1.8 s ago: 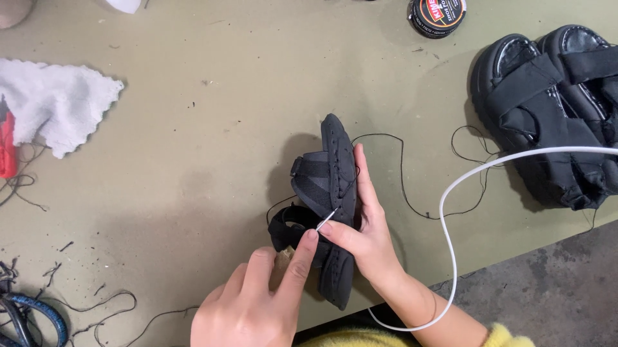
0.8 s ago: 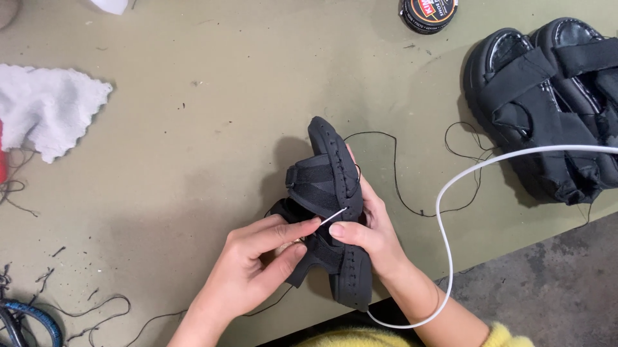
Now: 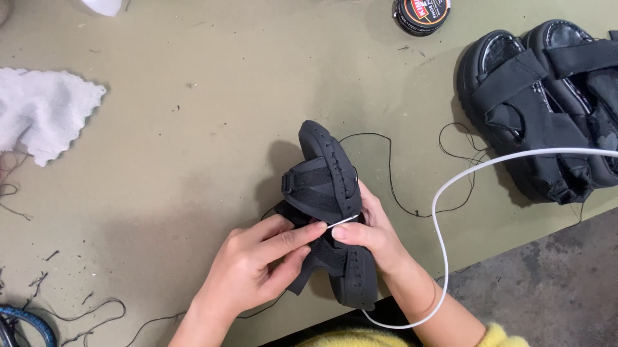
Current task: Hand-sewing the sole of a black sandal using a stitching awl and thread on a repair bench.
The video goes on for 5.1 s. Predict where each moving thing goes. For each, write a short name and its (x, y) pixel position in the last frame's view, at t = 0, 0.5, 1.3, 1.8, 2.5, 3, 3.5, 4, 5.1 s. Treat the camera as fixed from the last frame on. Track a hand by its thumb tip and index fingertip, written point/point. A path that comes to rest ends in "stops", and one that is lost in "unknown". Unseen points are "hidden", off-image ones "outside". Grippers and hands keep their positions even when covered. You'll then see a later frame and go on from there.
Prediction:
black strappy sandal with white tags: (333, 207) (317, 205) stops
wooden-handled stitching awl: (290, 246) (275, 240) (286, 251) (278, 244) (274, 244) (264, 252) (273, 240) (272, 228) (268, 237)
left hand: (299, 244)/(320, 229) (285, 239)/(285, 225) (288, 258)/(301, 210) (279, 246)/(301, 198) (276, 240)/(302, 197) (273, 230)/(302, 194) (270, 228)/(303, 197) (269, 217)/(305, 188) (266, 233)/(299, 195)
right hand: (332, 230)/(322, 187) (310, 228)/(358, 155) (308, 231)/(351, 155) (306, 230)/(350, 155) (306, 230)/(350, 155) (308, 228)/(351, 155) (309, 227)/(351, 152) (320, 220)/(346, 147) (310, 224)/(346, 148)

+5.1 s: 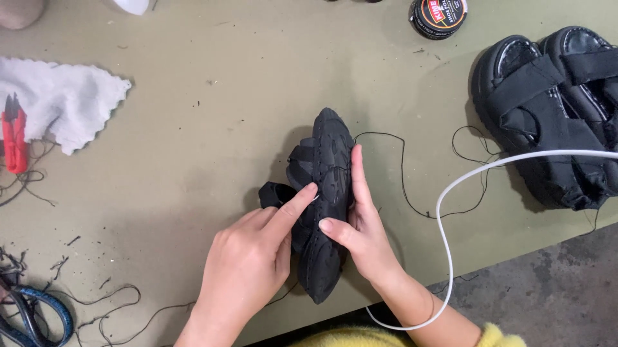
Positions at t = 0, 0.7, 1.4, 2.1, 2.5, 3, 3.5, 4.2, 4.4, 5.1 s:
wooden-handled stitching awl: (280, 229) (268, 231) (292, 218) (293, 215) (284, 228) (293, 220) (232, 232) (279, 217) (287, 213) (275, 225)
small black thread scrap: hidden hidden hidden hidden hidden hidden (210, 168) (198, 179) stops
left hand: (278, 226)/(311, 189) (273, 222)/(313, 188) (300, 212)/(322, 185) (284, 226)/(315, 186) (281, 220)/(318, 186) (300, 212)/(319, 191) (223, 205)/(207, 170) (275, 223)/(291, 180) (274, 226)/(304, 179) (285, 213)/(310, 173)
right hand: (321, 217)/(358, 146) (322, 217)/(356, 147) (337, 214)/(362, 146) (329, 216)/(361, 147) (327, 214)/(362, 146) (332, 214)/(361, 146) (331, 215)/(363, 146) (326, 216)/(361, 147) stops

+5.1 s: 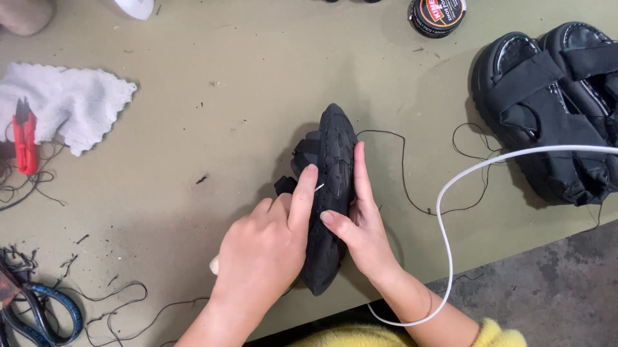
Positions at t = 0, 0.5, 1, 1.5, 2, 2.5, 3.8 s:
black strappy sandal with white tags: (328, 197) (328, 200) (347, 213) (290, 254) (264, 238) (287, 206) (287, 188)
wooden-handled stitching awl: (275, 224) (289, 211) (201, 231) (204, 261) (179, 215) (258, 248) (245, 218)
left hand: (285, 212)/(309, 172) (301, 202)/(323, 178) (176, 189)/(194, 187) (205, 235)/(228, 208) (201, 198)/(202, 190) (264, 243)/(284, 215) (250, 203)/(263, 205)
right hand: (324, 212)/(361, 146) (331, 216)/(359, 144) (378, 226)/(346, 175) (268, 242)/(251, 207) (282, 226)/(286, 197) (298, 178)/(300, 176) (313, 163)/(316, 163)

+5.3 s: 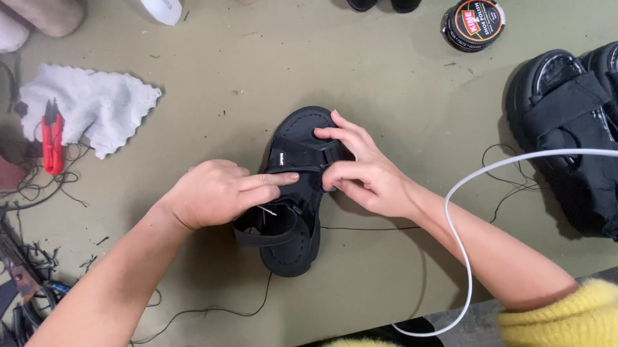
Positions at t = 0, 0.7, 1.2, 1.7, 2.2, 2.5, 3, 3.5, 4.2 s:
black strappy sandal with white tags: (293, 191) (295, 186) (296, 183) (296, 183) (295, 175) (293, 179) (295, 183) stops
wooden-handled stitching awl: (251, 200) (248, 191) (248, 190) (252, 171) (304, 189) (289, 207) (295, 219) (309, 222) (308, 221)
left hand: (262, 189)/(268, 192) (262, 183)/(267, 184) (260, 181)/(266, 181) (258, 186)/(264, 154) (317, 200)/(313, 165) (298, 218)/(301, 208) (291, 241)/(308, 200) (304, 243)/(314, 198) (303, 243)/(315, 197)
right hand: (332, 181)/(321, 183) (333, 177)/(322, 184) (332, 177)/(323, 183) (337, 180)/(326, 186) (334, 181)/(325, 186) (335, 179)/(320, 177) (335, 179)/(316, 168) stops

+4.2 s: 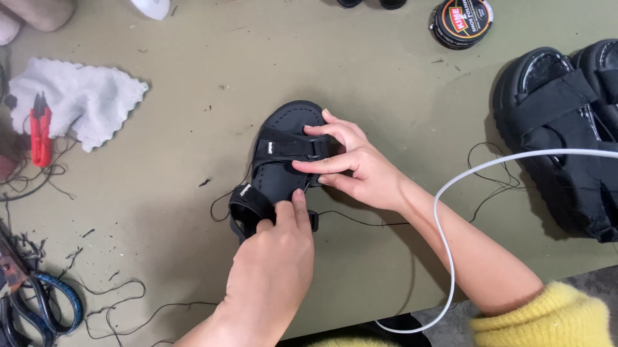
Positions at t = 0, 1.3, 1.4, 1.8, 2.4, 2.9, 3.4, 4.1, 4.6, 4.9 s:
black strappy sandal with white tags: (284, 178) (281, 178) (283, 181) (289, 194) (289, 194) (289, 194) (270, 186) (260, 193) (235, 185) (242, 173)
wooden-handled stitching awl: (290, 218) (282, 217) (275, 221) (51, 192) outside (240, 216) (209, 219) (189, 213) (178, 235) (204, 215)
long black sewing thread: (388, 225) (388, 225) (388, 225) (388, 225) (388, 225) (388, 225) (388, 225) (399, 164) (406, 167) (410, 169)
left hand: (285, 239)/(298, 194) (278, 233)/(294, 197) (268, 234)/(295, 201) (11, 159)/(15, 111) unknown
right hand: (321, 175)/(298, 165) (316, 175)/(296, 158) (314, 176)/(295, 158) (330, 172)/(311, 144) outside outside (339, 183)/(350, 125) (497, 151)/(507, 168) unknown

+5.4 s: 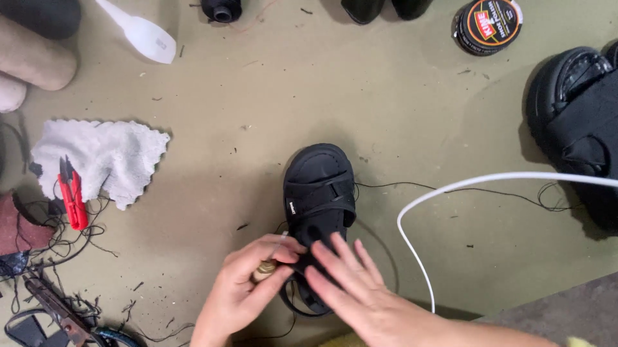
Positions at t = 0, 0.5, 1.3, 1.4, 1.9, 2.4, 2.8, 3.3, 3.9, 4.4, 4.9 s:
black strappy sandal with white tags: (318, 222) (317, 220) (315, 221) (315, 220) (315, 215) stops
wooden-handled stitching awl: (266, 268) (272, 270) (283, 238) (283, 238) (286, 232) (281, 230) (287, 229) (291, 230) (296, 228) (304, 223) (279, 229)
left hand: (287, 268)/(292, 262) (263, 280)/(269, 235) (279, 252)/(279, 221) (276, 252)/(277, 224) (275, 241)/(261, 231) (250, 255)/(257, 237) (254, 247)/(275, 221) (269, 260)/(277, 219) (282, 251)/(280, 217) (285, 244)/(288, 210) (281, 247)/(274, 219)
right hand: (330, 337)/(308, 274) (308, 309)/(280, 285) (312, 302)/(285, 286) (312, 303)/(285, 285) (317, 300)/(290, 285) (316, 295)/(288, 278) (324, 292)/(294, 277) (329, 287)/(300, 262) (324, 291)/(295, 262) (322, 293)/(296, 261) (324, 289)/(294, 271)

